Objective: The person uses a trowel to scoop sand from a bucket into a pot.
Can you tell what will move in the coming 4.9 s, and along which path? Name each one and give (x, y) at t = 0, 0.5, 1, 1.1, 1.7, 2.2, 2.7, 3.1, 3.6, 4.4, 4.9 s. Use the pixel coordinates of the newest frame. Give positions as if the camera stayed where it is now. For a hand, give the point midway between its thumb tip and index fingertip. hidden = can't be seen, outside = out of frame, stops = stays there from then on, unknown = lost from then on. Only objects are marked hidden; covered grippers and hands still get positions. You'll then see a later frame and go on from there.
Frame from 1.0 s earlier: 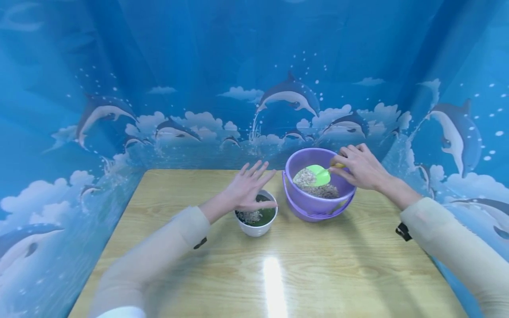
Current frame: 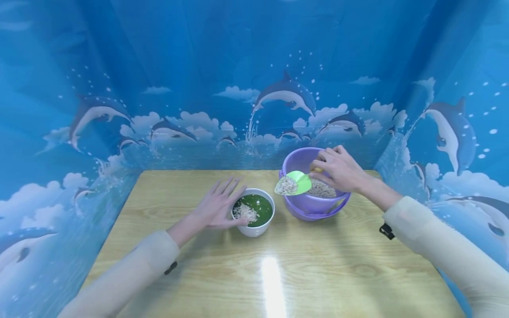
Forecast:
green trowel with yellow handle: (299, 183) (287, 186) (282, 188) (281, 188) (275, 187) (274, 187) (271, 186) (270, 185) (270, 185) (273, 185) (276, 187)
right hand: (311, 175) (297, 179) (291, 180) (291, 180) (283, 179) (281, 178) stops

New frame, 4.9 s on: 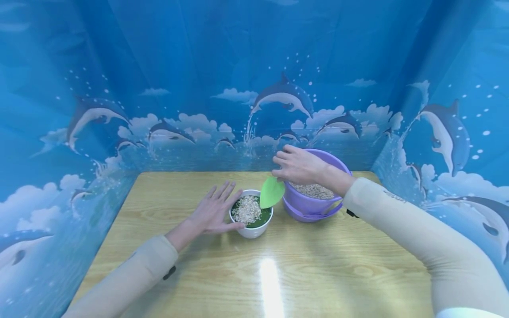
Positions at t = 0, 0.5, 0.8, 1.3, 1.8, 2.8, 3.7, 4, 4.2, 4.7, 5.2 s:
green trowel with yellow handle: (274, 188) (276, 187) (278, 187) (285, 187) (297, 184) (322, 174) (322, 172) (319, 174) (318, 174) (314, 174) (317, 170)
right hand: (276, 178) (283, 177) (287, 178) (296, 178) (309, 175) (336, 168) (334, 167) (330, 167) (329, 167) (324, 167) (324, 163)

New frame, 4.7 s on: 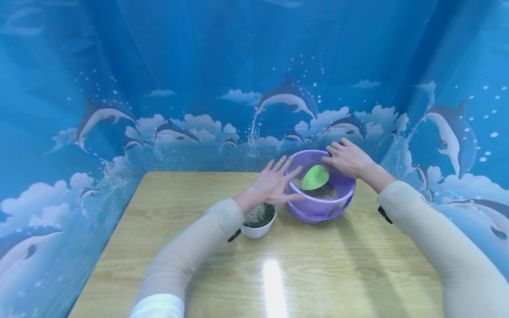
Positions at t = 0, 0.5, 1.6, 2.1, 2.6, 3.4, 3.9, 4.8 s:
green trowel with yellow handle: (318, 175) (321, 171) (321, 169) (317, 173) (315, 177) (313, 181) (312, 182) (309, 185)
right hand: (328, 168) (328, 164) (326, 163) (322, 167) (320, 171) (317, 174) (316, 175) (313, 180)

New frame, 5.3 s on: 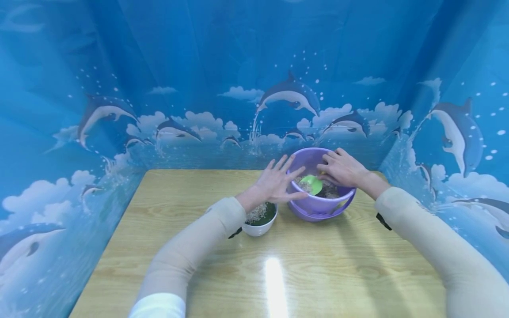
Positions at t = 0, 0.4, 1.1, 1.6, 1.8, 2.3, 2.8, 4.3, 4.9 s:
green trowel with yellow handle: (313, 184) (314, 183) (316, 182) (319, 181) (321, 180) (324, 180) (326, 180) (318, 174) (307, 175)
right hand: (320, 176) (323, 177) (326, 175) (329, 175) (331, 174) (335, 174) (337, 175) (330, 170) (318, 170)

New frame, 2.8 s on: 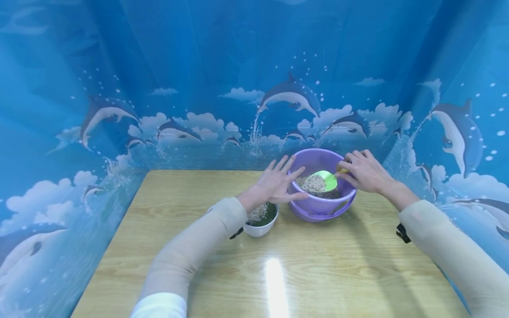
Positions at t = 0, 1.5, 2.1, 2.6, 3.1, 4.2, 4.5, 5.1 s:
green trowel with yellow handle: (326, 180) (319, 174) (307, 175) (299, 179) (292, 184) (278, 190) (276, 191) (274, 194)
right hand: (337, 176) (330, 170) (319, 170) (310, 173) (301, 177) (286, 181) (284, 182) (280, 184)

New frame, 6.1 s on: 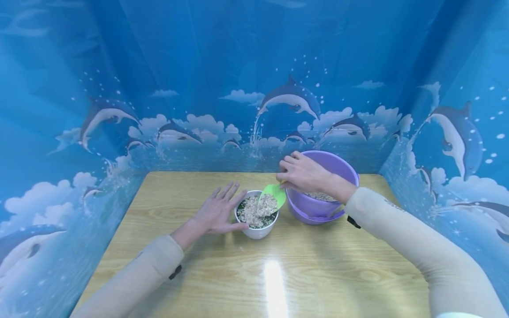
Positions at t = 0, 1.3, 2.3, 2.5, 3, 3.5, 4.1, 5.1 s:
green trowel with yellow handle: (274, 196) (276, 189) (279, 186) (279, 184) (280, 183) (284, 182) (294, 181) (313, 180)
right hand: (280, 186) (281, 179) (283, 174) (283, 174) (285, 173) (292, 173) (305, 173) (327, 173)

